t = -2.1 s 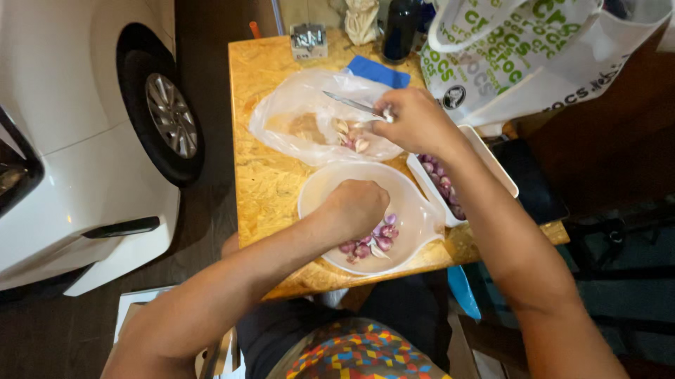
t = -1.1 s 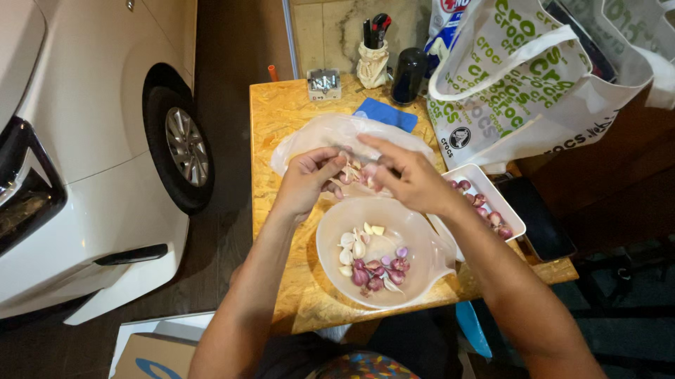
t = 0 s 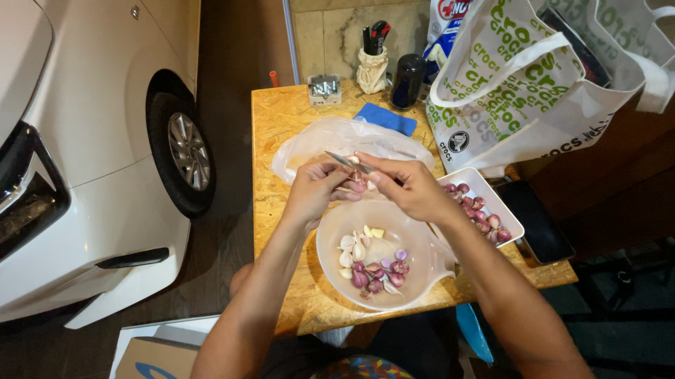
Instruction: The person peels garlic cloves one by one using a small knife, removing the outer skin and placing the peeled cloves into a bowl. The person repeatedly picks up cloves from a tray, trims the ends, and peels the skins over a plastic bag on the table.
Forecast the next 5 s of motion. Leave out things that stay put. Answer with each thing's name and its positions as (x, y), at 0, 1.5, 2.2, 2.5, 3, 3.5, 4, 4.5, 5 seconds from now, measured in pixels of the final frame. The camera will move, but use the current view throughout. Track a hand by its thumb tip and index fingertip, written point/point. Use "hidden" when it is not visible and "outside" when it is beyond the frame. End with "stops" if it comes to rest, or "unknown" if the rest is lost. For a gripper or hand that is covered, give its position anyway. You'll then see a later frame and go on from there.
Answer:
small paring knife: (351, 163) (360, 147) (361, 138) (364, 144) (364, 141) (343, 157) (343, 150) (370, 132) (367, 145)
left hand: (347, 166)/(356, 168) (343, 161)/(357, 161) (341, 162)/(351, 157) (329, 160)/(342, 151) (327, 159)/(341, 157) (330, 163)/(340, 159) (335, 159)/(343, 155) (330, 161)/(341, 150) (337, 164)/(340, 152)
right hand: (370, 178)/(357, 155) (380, 157)/(363, 152) (380, 147)/(365, 152) (381, 152)/(370, 156) (385, 160)/(381, 153) (363, 172)/(348, 147) (364, 165)/(350, 154) (387, 143)/(373, 141) (390, 163)/(384, 157)

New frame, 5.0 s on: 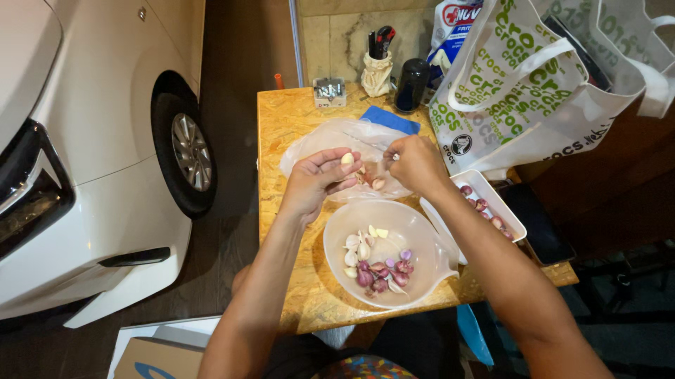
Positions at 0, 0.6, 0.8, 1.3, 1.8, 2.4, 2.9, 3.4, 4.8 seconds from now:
small paring knife: (372, 146) (355, 146) (357, 147) (355, 147) (364, 144) (357, 147) (358, 145) (367, 140) (347, 155)
right hand: (395, 164)/(388, 158) (378, 163)/(362, 150) (379, 161)/(362, 151) (378, 164)/(361, 151) (382, 157)/(367, 147) (377, 165)/(361, 145) (379, 158)/(365, 149) (384, 150)/(374, 159) (369, 168)/(355, 142)

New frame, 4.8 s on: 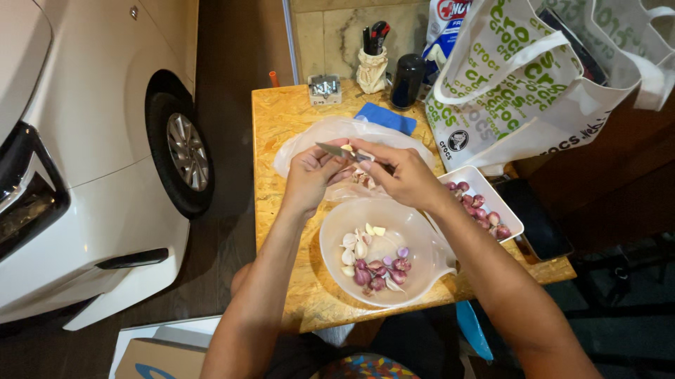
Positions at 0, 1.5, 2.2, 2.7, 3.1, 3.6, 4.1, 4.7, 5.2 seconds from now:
small paring knife: (344, 153) (391, 161) (366, 149) (379, 154) (406, 165) (412, 162) (375, 154) (356, 153) (357, 152)
garlic clove: (347, 148) (404, 242) stops
small purple shallot: (402, 264) (402, 264) (402, 264) (405, 256) (408, 249) (362, 168) (359, 152) (355, 146) (355, 147)
left hand: (343, 156)/(347, 143) (385, 245)/(376, 218) (349, 258)/(350, 244) (406, 257)/(402, 261) (407, 260)/(411, 254) (357, 157)/(369, 173) (350, 152)/(362, 160) (345, 147)/(356, 136) (352, 151)/(363, 141)
right hand: (365, 166)/(352, 140) (393, 177)/(404, 168) (383, 166)/(393, 160) (391, 174)/(400, 160) (422, 188)/(424, 175) (437, 186)/(422, 183) (379, 162)/(365, 146) (375, 168)/(362, 140) (376, 167)/(363, 140)

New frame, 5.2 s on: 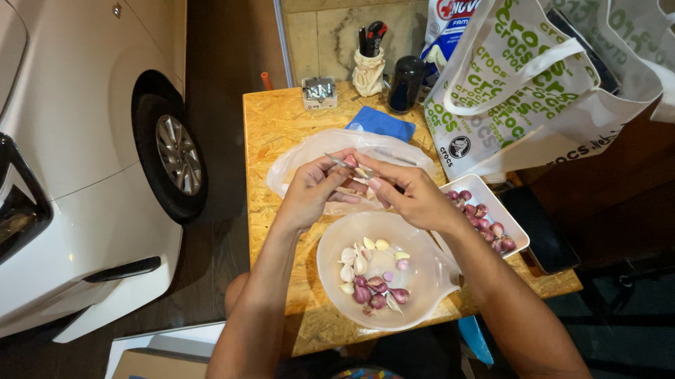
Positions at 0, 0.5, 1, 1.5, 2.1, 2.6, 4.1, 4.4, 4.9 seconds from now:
small paring knife: (351, 168) (349, 165) (349, 165) (354, 155) (358, 155) (373, 150) (368, 152) (377, 137) (376, 136)
small purple shallot: (349, 161) (349, 163) (348, 165) (350, 167) (347, 168) (338, 164) (331, 167) (341, 171) (333, 172)
left hand: (345, 167)/(358, 155) (347, 169)/(358, 160) (351, 170)/(365, 163) (345, 168)/(359, 163) (346, 169)/(357, 162) (340, 166)/(339, 159) (335, 165)/(342, 154) (337, 164)/(350, 167) (332, 164)/(347, 159)
right hand: (371, 185)/(357, 156) (369, 182)/(355, 153) (368, 182)/(354, 153) (370, 167)/(356, 154) (378, 164)/(360, 164) (379, 169)/(380, 180) (366, 178)/(361, 171) (366, 166)/(367, 157) (369, 165)/(373, 158)

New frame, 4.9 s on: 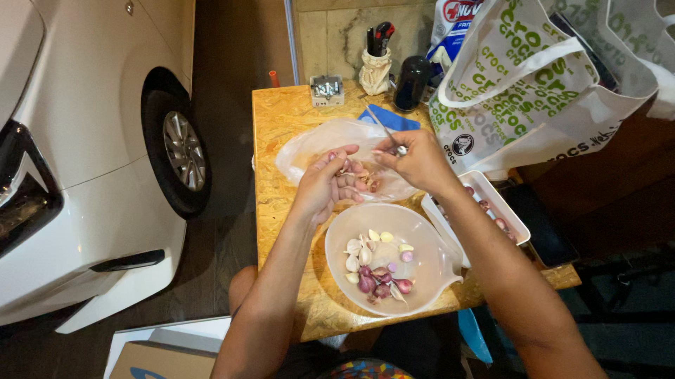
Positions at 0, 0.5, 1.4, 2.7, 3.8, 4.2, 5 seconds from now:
small paring knife: (384, 130) (358, 132) (373, 135) (363, 149) (357, 159) (359, 151) (380, 141)
small purple shallot: (343, 161) (343, 162) (349, 161) (348, 157) (354, 165) (362, 162) (359, 162)
left hand: (341, 155)/(355, 151) (353, 163)/(360, 159) (363, 169)/(359, 161) (351, 158)/(355, 152) (354, 166)/(359, 169) (359, 166)/(366, 163) (356, 159)/(364, 155)
right hand: (376, 157)/(381, 150) (346, 158)/(353, 152) (362, 153)/(371, 153) (379, 165)/(373, 137) (379, 175)/(364, 154) (380, 168)/(365, 158) (396, 150)/(392, 165)

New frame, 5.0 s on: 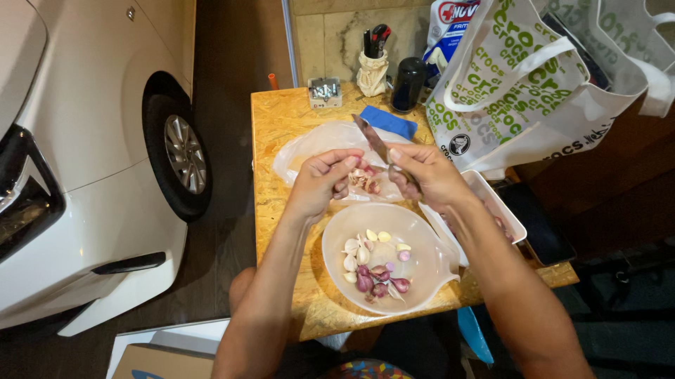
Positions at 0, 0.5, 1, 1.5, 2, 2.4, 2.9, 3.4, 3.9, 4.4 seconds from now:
small paring knife: (376, 141) (382, 140) (352, 152) (351, 153) (362, 144) (372, 143) (353, 150) (359, 154) stops
right hand: (391, 150)/(387, 165) (387, 157)/(386, 151) (371, 171)/(357, 146) (371, 171)/(357, 148) (383, 160)/(366, 149) (390, 156)/(372, 145) (375, 173)/(360, 148) (380, 168)/(364, 149) (384, 163)/(368, 151) (379, 168)/(362, 147)

